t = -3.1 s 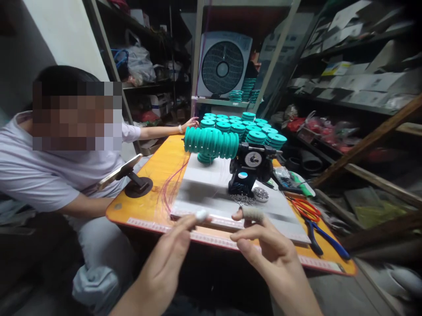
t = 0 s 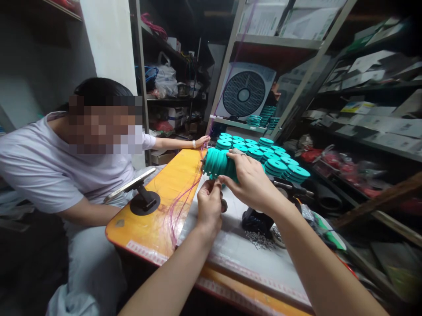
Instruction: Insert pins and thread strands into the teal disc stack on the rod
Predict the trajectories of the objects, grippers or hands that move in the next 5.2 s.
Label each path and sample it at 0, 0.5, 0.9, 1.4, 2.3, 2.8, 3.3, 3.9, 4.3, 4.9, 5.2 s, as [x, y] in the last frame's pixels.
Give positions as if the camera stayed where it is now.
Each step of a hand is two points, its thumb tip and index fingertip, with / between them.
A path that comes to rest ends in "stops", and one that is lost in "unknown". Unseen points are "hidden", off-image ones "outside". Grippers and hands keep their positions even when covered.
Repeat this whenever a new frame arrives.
left hand: [223, 178]/[219, 185] [208, 183]/[215, 187] [212, 225]/[220, 245] [202, 254]/[217, 273] [186, 244]/[206, 245] [213, 226]/[234, 224] unknown
right hand: [224, 174]/[226, 155] [221, 175]/[225, 151] [207, 214]/[202, 216] [246, 189]/[236, 192] [278, 206]/[269, 201] [234, 246]/[223, 241] [244, 240]/[238, 253] [233, 247]/[217, 238] [229, 214]/[214, 204] [227, 182]/[223, 151] [218, 177]/[221, 150]

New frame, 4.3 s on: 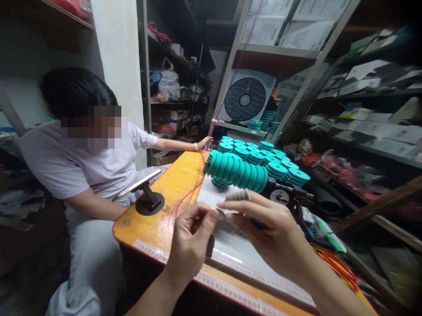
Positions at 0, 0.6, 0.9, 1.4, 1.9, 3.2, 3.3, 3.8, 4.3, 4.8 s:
left hand: [212, 209]/[212, 220] [219, 179]/[218, 186] [219, 180]/[218, 184] [220, 179]/[218, 182] [202, 190]/[210, 192] [225, 227]/[232, 244] [227, 229]/[233, 230] [221, 220]/[222, 226] [227, 232]/[229, 241] [220, 223]/[219, 238]
right hand: [235, 212]/[222, 203] [232, 183]/[227, 154] [223, 179]/[225, 153] [217, 175]/[222, 153] [215, 187]/[211, 170] [229, 211]/[221, 212] [229, 210]/[221, 212] [232, 216]/[222, 210] [235, 231]/[236, 234] [232, 232]/[224, 229]

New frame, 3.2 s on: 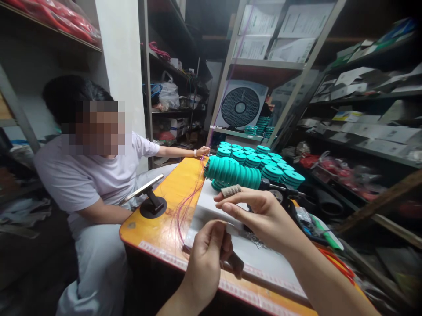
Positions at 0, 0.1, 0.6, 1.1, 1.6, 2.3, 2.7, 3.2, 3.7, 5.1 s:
left hand: [222, 220]/[228, 237] [223, 222]/[229, 225] [218, 215]/[219, 221] [224, 226]/[226, 235] [218, 218]/[217, 232] [215, 200]/[214, 211] [211, 179]/[210, 186] [212, 179]/[211, 184] [199, 191]/[206, 193] [223, 223]/[221, 235]
right hand: [223, 205]/[217, 207] [224, 205]/[217, 207] [227, 210]/[219, 206] [231, 226]/[233, 229] [228, 225]/[221, 223] [225, 198]/[217, 194] [222, 180]/[216, 156] [213, 176]/[216, 155] [211, 187]/[207, 170] [226, 227]/[222, 227]

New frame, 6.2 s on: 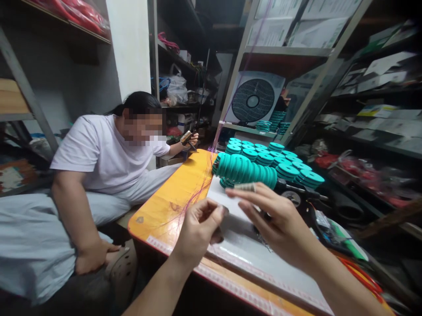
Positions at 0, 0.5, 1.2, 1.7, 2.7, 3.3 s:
left hand: [225, 205]/[222, 214] [218, 175]/[216, 182] [217, 175]/[215, 181] [218, 176]/[217, 181] [251, 234]/[254, 249] [194, 256]/[191, 269]
right hand: [242, 204]/[228, 192] [228, 181]/[220, 153] [223, 178]/[219, 153] [217, 170]/[219, 151] [262, 160]/[253, 153] [259, 154]/[249, 154]

